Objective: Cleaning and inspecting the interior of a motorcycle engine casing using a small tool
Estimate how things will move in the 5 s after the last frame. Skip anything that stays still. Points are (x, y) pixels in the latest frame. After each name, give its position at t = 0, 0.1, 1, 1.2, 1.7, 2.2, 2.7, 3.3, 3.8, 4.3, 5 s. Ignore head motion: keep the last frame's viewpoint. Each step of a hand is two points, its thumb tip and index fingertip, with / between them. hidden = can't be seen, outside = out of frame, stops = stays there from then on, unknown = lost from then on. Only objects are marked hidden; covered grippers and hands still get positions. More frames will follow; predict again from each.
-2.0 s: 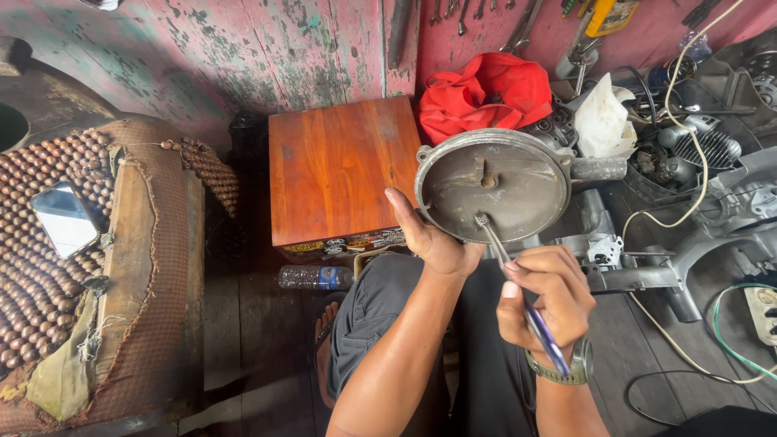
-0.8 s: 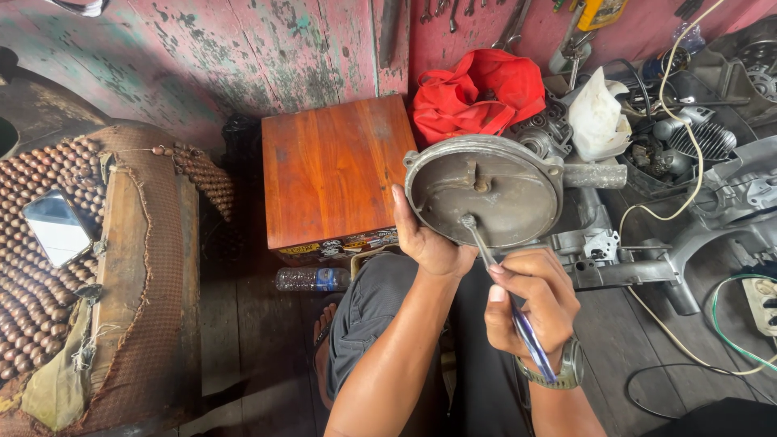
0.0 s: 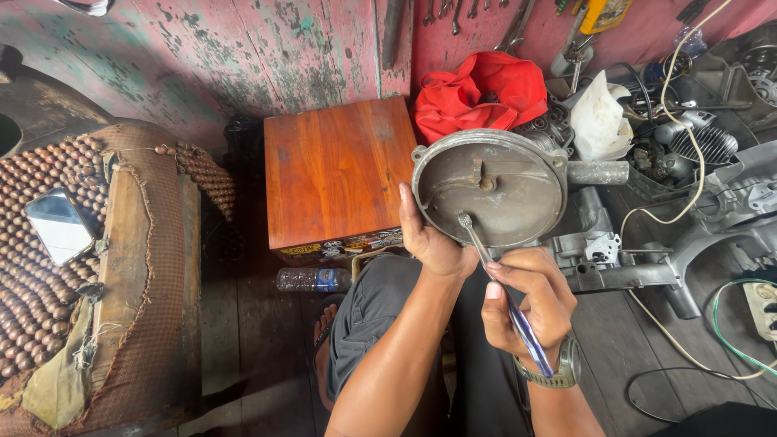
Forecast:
blue-handled toothbrush: (506, 296) (506, 296) (525, 296) (521, 298) (539, 302) (525, 295) (522, 298) (531, 304) (518, 302) (530, 305) (495, 292)
left hand: (403, 185)/(443, 158) (403, 183)/(443, 158) (407, 187)/(455, 151) (405, 190)/(445, 154) (400, 192)/(446, 156) (380, 192)/(442, 161) (385, 196)/(446, 165) (388, 203)/(432, 161) (385, 202)/(428, 155) (386, 200)/(428, 156) (391, 191)/(436, 150)
right hand: (498, 281)/(495, 271) (496, 280)/(494, 270) (515, 279)/(512, 273) (508, 279)/(508, 276) (535, 283)/(525, 278) (512, 278)/(506, 273) (510, 283)/(500, 275) (521, 283)/(520, 279) (506, 282)/(505, 276) (523, 285)/(519, 279) (487, 276)/(484, 270)

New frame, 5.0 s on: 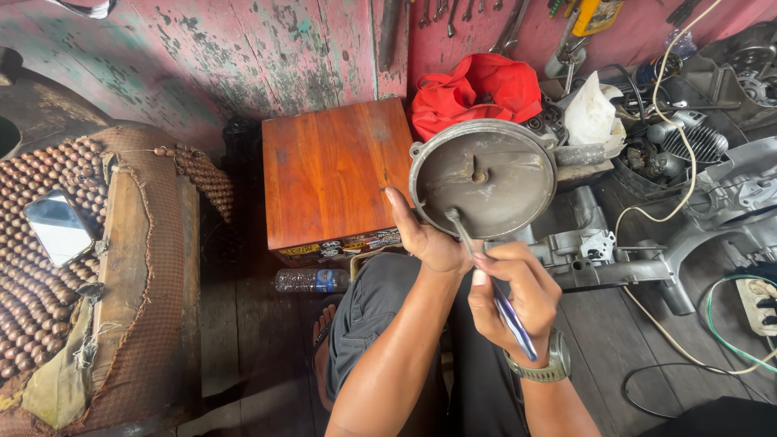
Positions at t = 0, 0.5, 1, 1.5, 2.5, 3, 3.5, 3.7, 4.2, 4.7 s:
round gray metal engine cover: (483, 178) (495, 183) (498, 187) (502, 189) (517, 191) stops
blue-handled toothbrush: (492, 284) (485, 271) (494, 265) (487, 269) (509, 263) (546, 251) (558, 249) (550, 246) (562, 249) (556, 252)
left hand: (390, 188)/(434, 147) (396, 185)/(464, 148) (396, 186)/(468, 152) (399, 187)/(459, 146) (418, 204)/(480, 156) (423, 199)/(482, 152) stops
right hand: (484, 269)/(481, 263) (476, 261)/(482, 263) (481, 262)/(494, 256) (478, 270)/(486, 262) (495, 261)/(504, 254) (539, 245)/(548, 244) (552, 240)/(553, 241) (542, 237)/(547, 240) (551, 245)/(554, 243) (548, 242)/(550, 247)

